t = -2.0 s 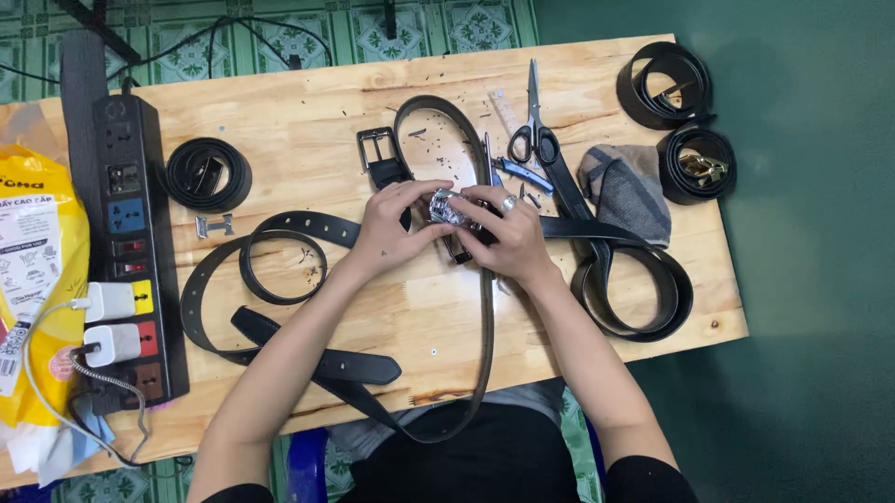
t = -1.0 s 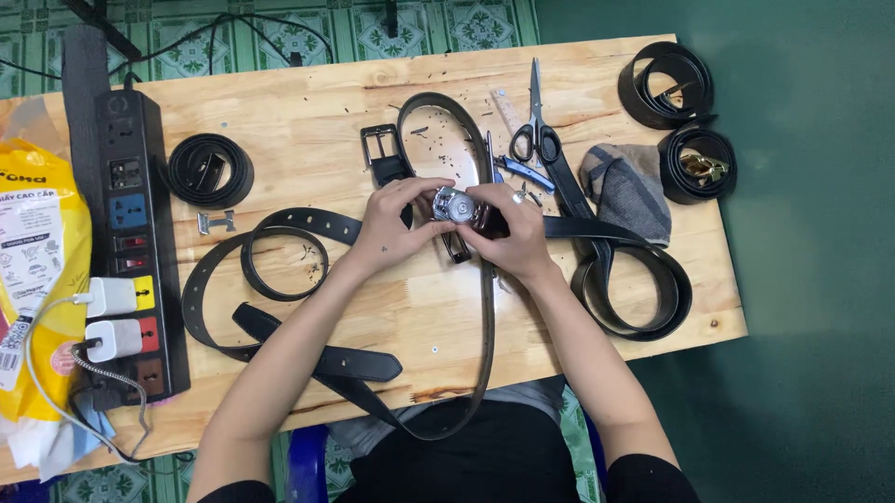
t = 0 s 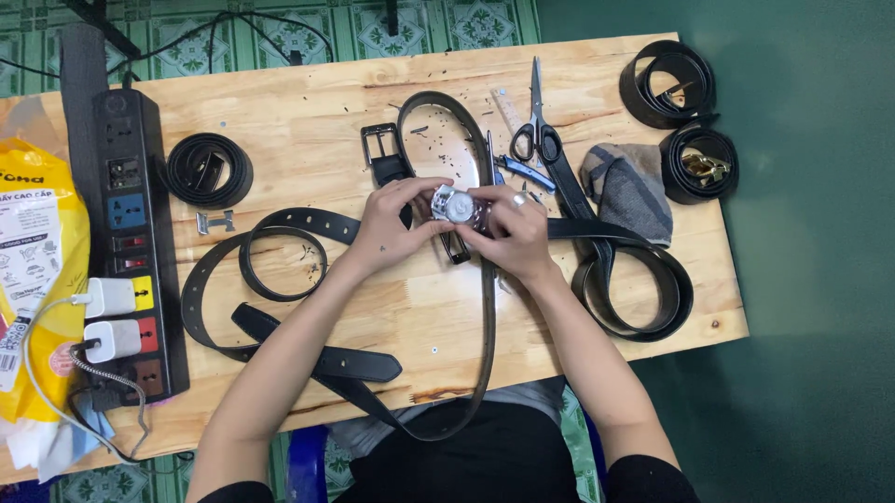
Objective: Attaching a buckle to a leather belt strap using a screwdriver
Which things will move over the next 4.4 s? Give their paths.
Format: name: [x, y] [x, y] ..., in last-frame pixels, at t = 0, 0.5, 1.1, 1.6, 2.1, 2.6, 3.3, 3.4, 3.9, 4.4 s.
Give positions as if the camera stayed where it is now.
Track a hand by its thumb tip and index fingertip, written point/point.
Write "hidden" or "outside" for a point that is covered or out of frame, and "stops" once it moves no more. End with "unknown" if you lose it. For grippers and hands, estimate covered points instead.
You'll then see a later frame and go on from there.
black belt with ornate silver buckle: [453, 205] [463, 200] [733, 153] [717, 159] stops
black belt with dark pin buckle: [488, 300] [488, 300] [488, 300] [488, 300] [488, 300] [488, 300] [488, 300] [493, 279] [480, 282] [477, 273]
yellow and red screwdriver: [492, 165] [492, 165] [492, 165] [492, 165] [492, 165] [492, 165] [492, 165] [492, 165] [486, 213] [509, 200]
left hand: [455, 223]/[452, 177] [454, 221]/[450, 176] [443, 216]/[450, 195] [442, 217]/[446, 208] [444, 215]/[445, 208] [433, 198]/[433, 198] [434, 217]/[454, 212] [440, 224]/[456, 221] [411, 210]/[433, 209] [419, 196]/[397, 224]
right hand: [457, 218]/[482, 225] [467, 213]/[513, 239] [715, 166]/[743, 201] [699, 171]/[716, 204] [585, 187]/[597, 210] [451, 196]/[467, 206] [474, 186]/[483, 199] [494, 174]/[499, 188] [478, 222]/[479, 193] [518, 192]/[502, 176]

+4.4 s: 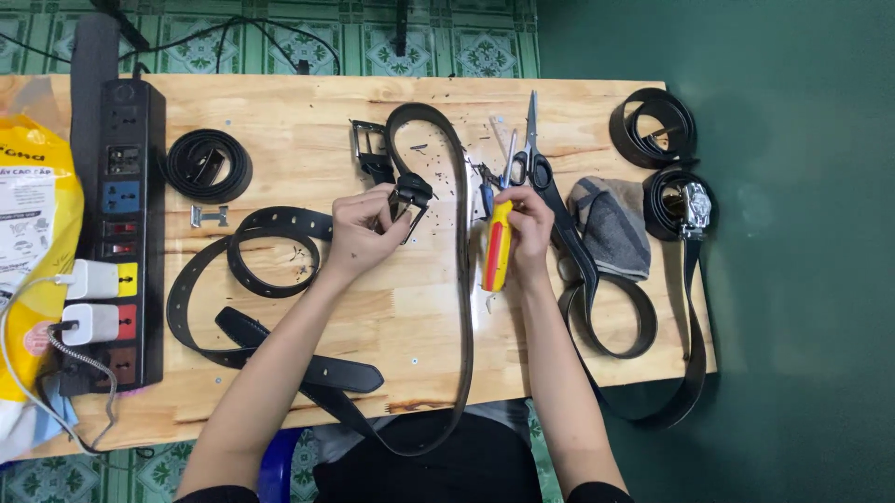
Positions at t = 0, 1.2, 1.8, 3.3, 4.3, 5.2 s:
black belt with dark pin buckle: [464, 286] [460, 276] [462, 282] [465, 281] [466, 274] [446, 267]
yellow and red screwdriver: [501, 221] [478, 221] [480, 223] [490, 217] [486, 221] [498, 191]
left hand: [415, 209]/[392, 233] [384, 215]/[394, 156] [395, 221]/[398, 192] [389, 184]/[390, 168] [410, 195]/[378, 141] [374, 170]/[330, 131]
right hand: [510, 215]/[495, 198] [487, 212]/[461, 186] [487, 209]/[465, 191] [496, 205]/[481, 184] [495, 214]/[471, 185] [499, 185]/[489, 160]

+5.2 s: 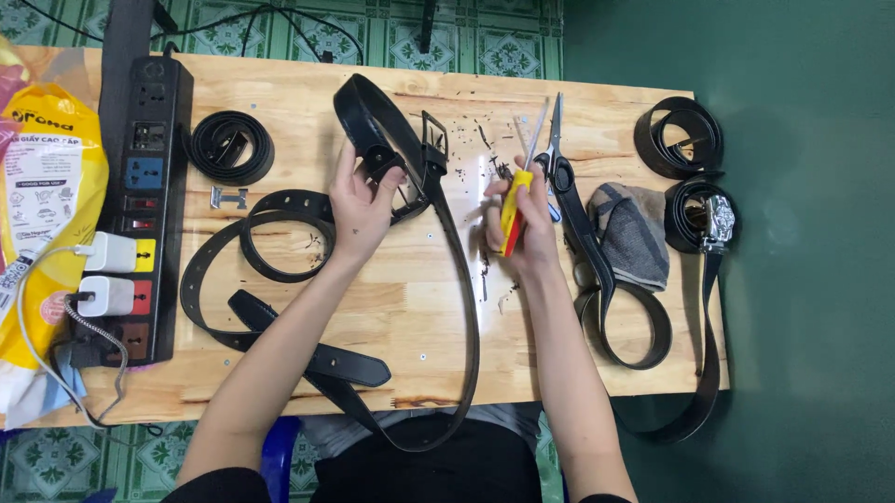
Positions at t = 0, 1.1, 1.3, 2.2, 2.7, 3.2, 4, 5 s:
yellow and red screwdriver: [519, 191] [460, 197] [458, 199] [452, 204] [452, 206] [450, 199] stops
left hand: [395, 164]/[354, 122] [385, 155]/[379, 149] [385, 155]/[378, 150] [377, 153]/[374, 148] [376, 153]/[373, 151] [370, 152]/[365, 148] [369, 153]/[359, 146] [370, 154]/[368, 146]
right hand: [520, 186]/[511, 160] [469, 212]/[471, 193] [468, 215]/[468, 196] [463, 216]/[465, 199] [469, 217]/[466, 201] [470, 209]/[466, 190] stops

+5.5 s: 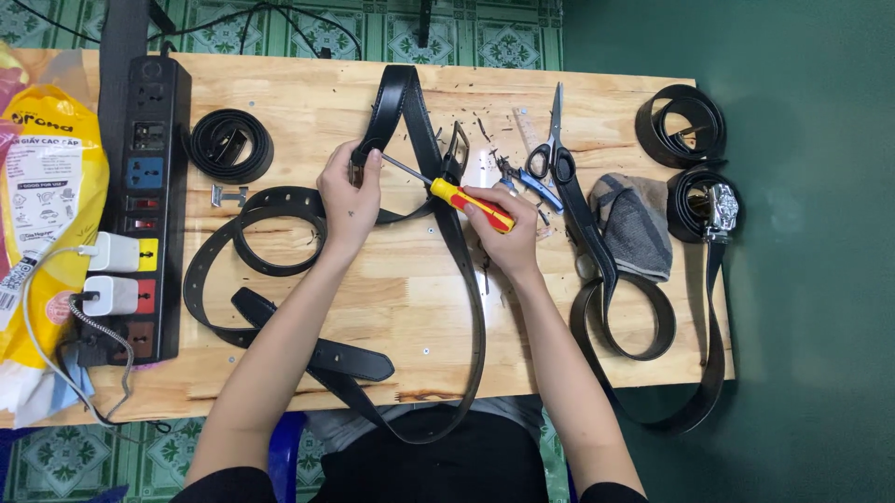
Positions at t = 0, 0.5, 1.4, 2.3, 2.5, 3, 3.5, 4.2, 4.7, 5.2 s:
left hand: [371, 151]/[373, 148] [374, 152]/[373, 147] [374, 152]/[374, 149] [375, 153]/[369, 151] [377, 152]/[368, 151] [375, 150]/[370, 148] [373, 149]/[368, 146] [355, 145]/[363, 143] [357, 146]/[354, 141] [358, 149]/[361, 144]

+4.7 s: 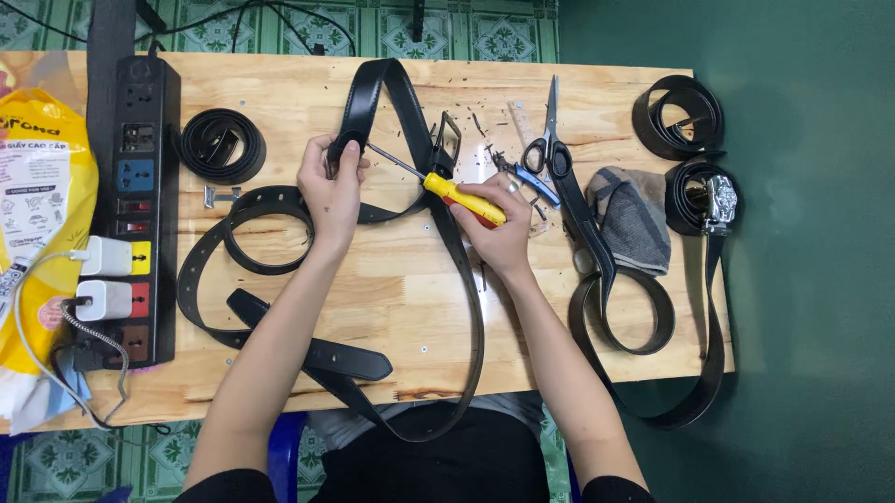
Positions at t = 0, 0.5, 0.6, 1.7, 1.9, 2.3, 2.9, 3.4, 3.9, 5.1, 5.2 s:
left hand: [351, 143]/[347, 138] [352, 146]/[355, 141] [353, 147]/[356, 142] [357, 145]/[359, 145] [359, 144]/[359, 145] [358, 143]/[359, 144] [357, 145]/[360, 140] [365, 141]/[364, 133] stops
right hand: [452, 203]/[459, 187] [447, 205]/[452, 188] [446, 205]/[452, 188] [445, 206]/[452, 189] [447, 204]/[453, 187] [447, 204]/[453, 189] [454, 201]/[462, 186] [468, 193]/[470, 180] [457, 203]/[467, 190] [479, 185]/[467, 188] [479, 186]/[466, 187]

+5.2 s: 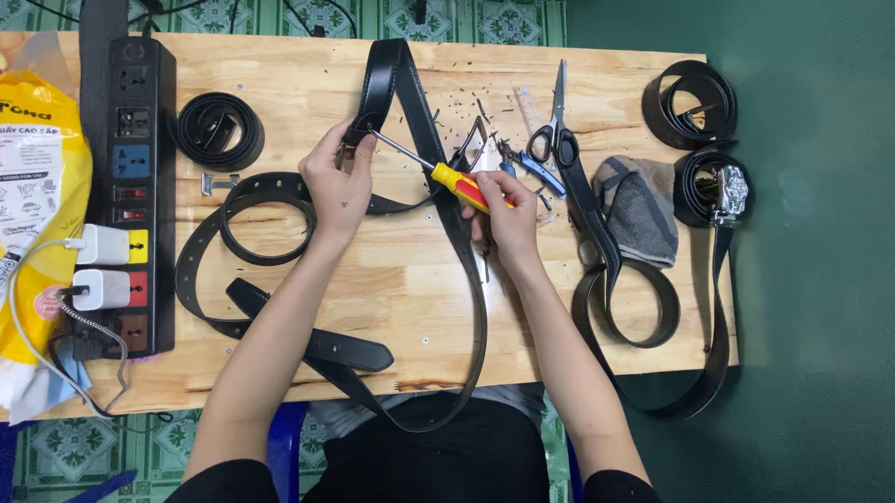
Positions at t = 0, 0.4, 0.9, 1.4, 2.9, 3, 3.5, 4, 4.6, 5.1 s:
right hand: [482, 175]/[468, 176] [472, 182]/[468, 173] [473, 184]/[469, 173] [473, 185]/[470, 174] [467, 184]/[464, 175] [467, 185]/[465, 175] [467, 183]/[463, 174] [469, 187]/[466, 175] [456, 193]/[462, 176] [457, 194]/[463, 177]

